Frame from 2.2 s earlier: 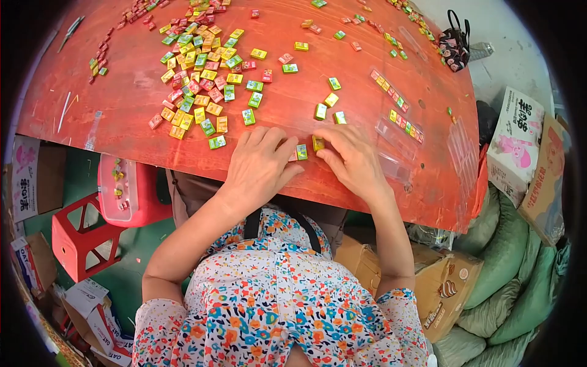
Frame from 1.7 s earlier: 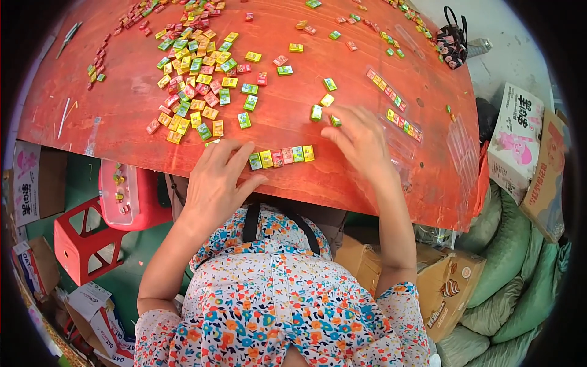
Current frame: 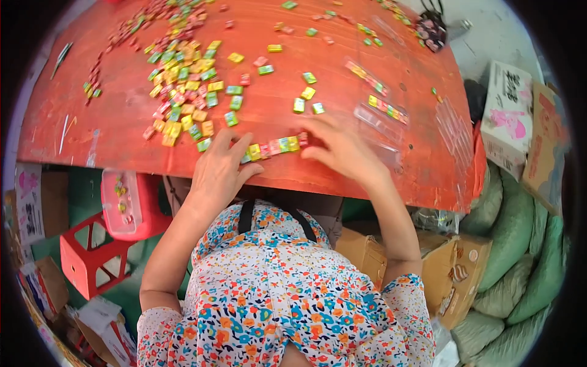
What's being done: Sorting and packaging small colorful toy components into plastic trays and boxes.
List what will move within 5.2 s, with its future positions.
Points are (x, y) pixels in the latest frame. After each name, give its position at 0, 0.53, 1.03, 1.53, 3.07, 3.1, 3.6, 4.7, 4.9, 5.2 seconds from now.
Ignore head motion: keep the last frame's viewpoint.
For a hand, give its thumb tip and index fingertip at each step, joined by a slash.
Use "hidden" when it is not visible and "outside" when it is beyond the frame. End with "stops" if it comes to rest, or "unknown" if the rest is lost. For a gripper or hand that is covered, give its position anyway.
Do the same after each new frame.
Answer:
row of small colorful toy pieces: (274, 147) (345, 132) (374, 120) (373, 121) (378, 122) stops
left hand: (254, 167)/(247, 137) (327, 139)/(324, 125) (354, 126)/(359, 107) (356, 159)/(364, 112) (229, 142)/(223, 115) (233, 138)/(227, 115) (242, 156)/(237, 135) (243, 90)/(234, 91) (231, 141)/(221, 144) (230, 140)/(219, 143)
right hand: (304, 149)/(301, 122) (351, 144)/(356, 127) (384, 136)/(388, 122) (368, 147)/(377, 120) (253, 121)/(238, 113) (251, 114)/(235, 107) (276, 137)/(274, 117) (290, 136)/(283, 124) (280, 137)/(271, 125) (270, 120)/(266, 105)

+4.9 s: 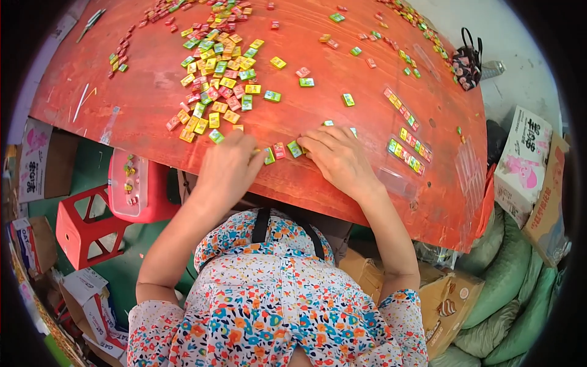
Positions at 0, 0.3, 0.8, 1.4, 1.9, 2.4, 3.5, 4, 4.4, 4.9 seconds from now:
row of small colorful toy pieces: (281, 150) (278, 153) (278, 153) (278, 153) (278, 153) (278, 152) (394, 179) (394, 181) (392, 183) (392, 186)
left hand: (260, 148)/(248, 149) (258, 148)/(246, 148) (254, 85)/(251, 86) (251, 93)/(248, 93) (243, 166)/(234, 154) (260, 176)/(251, 144) (378, 183)/(378, 171) (374, 202)/(394, 162) (367, 221)/(392, 173) (363, 196)/(379, 159)
right hand: (309, 154)/(303, 141) (303, 135)/(302, 119) (305, 88)/(315, 80) (309, 81)/(311, 67) (264, 77)/(265, 65) (310, 160)/(312, 136) (396, 192)/(399, 174) (392, 194)/(405, 173) (376, 211)/(395, 178) (396, 201)/(412, 179)

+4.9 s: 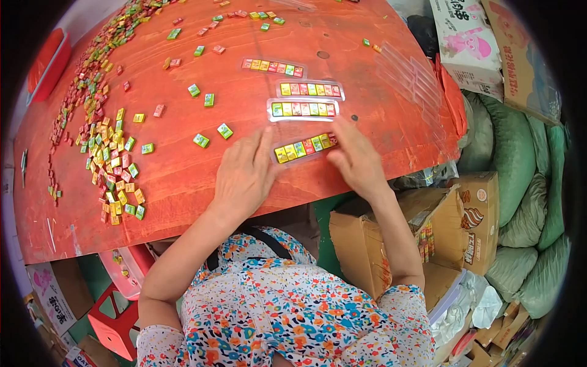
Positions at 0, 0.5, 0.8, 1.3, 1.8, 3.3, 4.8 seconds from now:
clear plastic tray of colorful toy pieces: (273, 67) (273, 67) (273, 67) (273, 67) (294, 68) (432, 233) hidden
clear plastic tray of colorful toy pieces: (310, 90) (310, 90) (310, 90) (312, 91) (294, 67) (430, 232) hidden
clear plastic tray: (303, 109) (303, 109) (303, 112) (312, 88) (294, 65) (432, 233) hidden
clear plastic tray: (305, 148) (306, 120) (304, 108) (313, 85) (294, 62) (433, 233) hidden
row of small colorful toy pieces: (305, 148) (306, 119) (303, 108) (312, 86) (294, 63) (431, 233) hidden
left hand: (284, 175)/(273, 132) (274, 117)/(270, 107) (273, 108)/(264, 97) (288, 83)/(276, 78) (265, 58)/(253, 53) (360, 192)/(380, 172) (359, 202)/(364, 181)
right hand: (325, 158)/(330, 124) (338, 119)/(344, 106) (333, 109)/(344, 99) (336, 88)/(347, 82) (317, 67)/(326, 62) (436, 247)/(434, 240) (389, 256)/(389, 253)

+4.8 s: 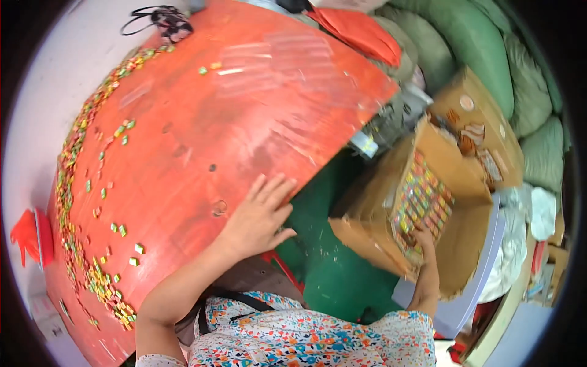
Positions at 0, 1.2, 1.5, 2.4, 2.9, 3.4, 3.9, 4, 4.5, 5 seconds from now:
clear plastic tray: hidden (243, 67) (190, 122) (146, 187) (146, 187) (146, 187) (146, 187) (146, 187) (146, 187) (151, 176)
clear plastic tray: hidden (224, 101) (181, 150) (152, 205) (152, 205) (152, 205) (152, 205) (152, 205) (152, 205) (157, 193)
clear plastic tray: hidden (229, 116) (178, 175) (155, 235) (155, 235) (155, 235) (155, 235) (155, 235) (155, 235) (153, 226)
clear plastic tray: hidden hidden hidden (222, 216) (213, 207) (185, 234) (180, 242) (176, 242) (169, 251) (166, 251)
clear plastic tray: (136, 94) (136, 94) (136, 94) (142, 95) (119, 136) (110, 159) (102, 186) (99, 185) (147, 139) (147, 139)
left hand: (291, 233)/(286, 207) (306, 227)/(298, 211) (295, 253)/(293, 241) (222, 304)/(200, 285) (243, 263)/(225, 230) (197, 270)/(194, 250) (196, 267)/(193, 250) (196, 266)/(192, 249) (193, 262)/(190, 246) (197, 238)/(174, 216)
right hand: (411, 231)/(411, 226) (217, 92)/(230, 68) (183, 162)/(185, 127) (159, 91)/(162, 86) (137, 126)/(144, 123) (200, 54)/(216, 55) (120, 175)/(125, 171) (112, 175)/(117, 170) (181, 138)/(178, 129) (181, 181)/(163, 173)

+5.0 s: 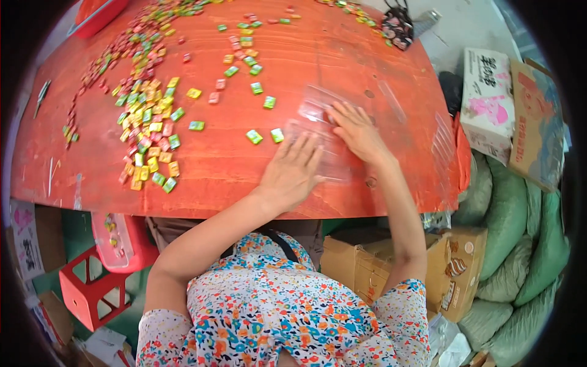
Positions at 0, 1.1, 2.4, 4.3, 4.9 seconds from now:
clear plastic tray: (328, 101) (343, 103) stops
clear plastic tray: (321, 116) (344, 121) stops
clear plastic tray: (312, 136) (324, 138) stops
left hand: (320, 178)/(320, 146) (184, 110)/(165, 74) (218, 113)/(226, 97) (223, 176)/(221, 162) (217, 198)/(216, 184)
right hand: (337, 129)/(330, 108) (225, 91)/(222, 68) (243, 112)/(242, 91) (246, 158)/(236, 144) (254, 196)/(246, 183)

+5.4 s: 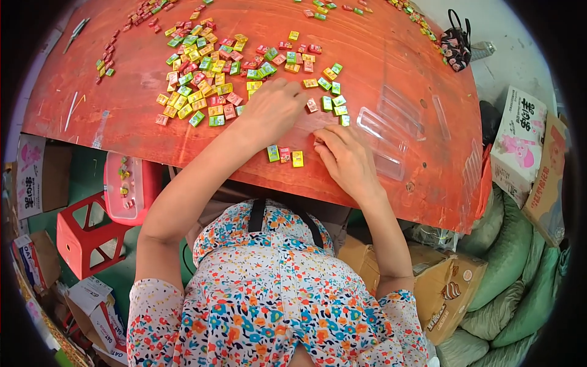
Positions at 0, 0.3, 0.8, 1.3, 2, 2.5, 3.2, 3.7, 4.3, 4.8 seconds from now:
row of small colorful toy pieces: (284, 155) (284, 155) (284, 155) (284, 155) (286, 155) (295, 157) (375, 160) (369, 160) (373, 160) (394, 168)
left hand: (292, 108)/(301, 96) (264, 152)/(265, 137) (266, 127)/(258, 118) (266, 88)/(266, 86) (255, 169)/(252, 140) (285, 163)/(284, 145) (351, 174)/(364, 143) (346, 201)/(367, 148) (344, 201)/(359, 154) (280, 144)/(262, 98)
right hand: (317, 150)/(318, 135) (314, 166)/(314, 151) (326, 108)/(327, 92) (326, 127)/(324, 113) (309, 174)/(314, 143) (306, 172)/(312, 151) (386, 175)/(396, 157) (354, 190)/(371, 152) (366, 171)/(376, 144) (284, 95)/(282, 67)

